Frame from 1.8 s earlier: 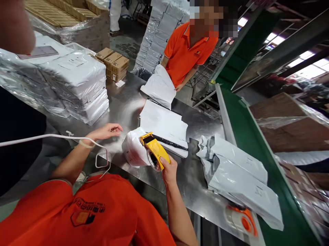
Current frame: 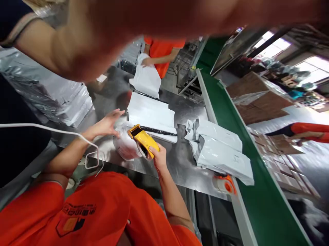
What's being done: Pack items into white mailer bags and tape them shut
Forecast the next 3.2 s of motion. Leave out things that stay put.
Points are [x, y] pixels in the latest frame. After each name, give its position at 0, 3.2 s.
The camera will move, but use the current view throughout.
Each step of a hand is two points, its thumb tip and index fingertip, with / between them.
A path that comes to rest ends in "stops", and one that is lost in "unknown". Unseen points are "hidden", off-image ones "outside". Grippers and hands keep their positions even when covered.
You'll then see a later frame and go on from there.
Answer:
yellow tape dispenser: [144, 141] [160, 158]
filled white mailer parcel: [127, 141] [139, 147]
left hand: [121, 137]/[125, 116] [135, 152]/[144, 135]
right hand: [147, 147]/[149, 149] [161, 164]/[161, 166]

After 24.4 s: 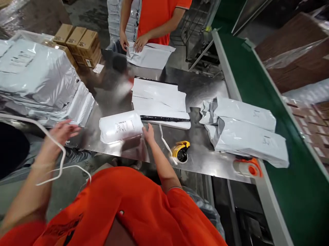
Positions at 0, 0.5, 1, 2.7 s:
yellow tape dispenser: [180, 151] [180, 151] [180, 151] [157, 175]
filled white mailer parcel: [121, 127] [123, 125] [141, 123] [149, 140]
right hand: [143, 127]/[144, 125] [141, 128]/[140, 131] [159, 129]/[159, 131] [151, 176]/[155, 183]

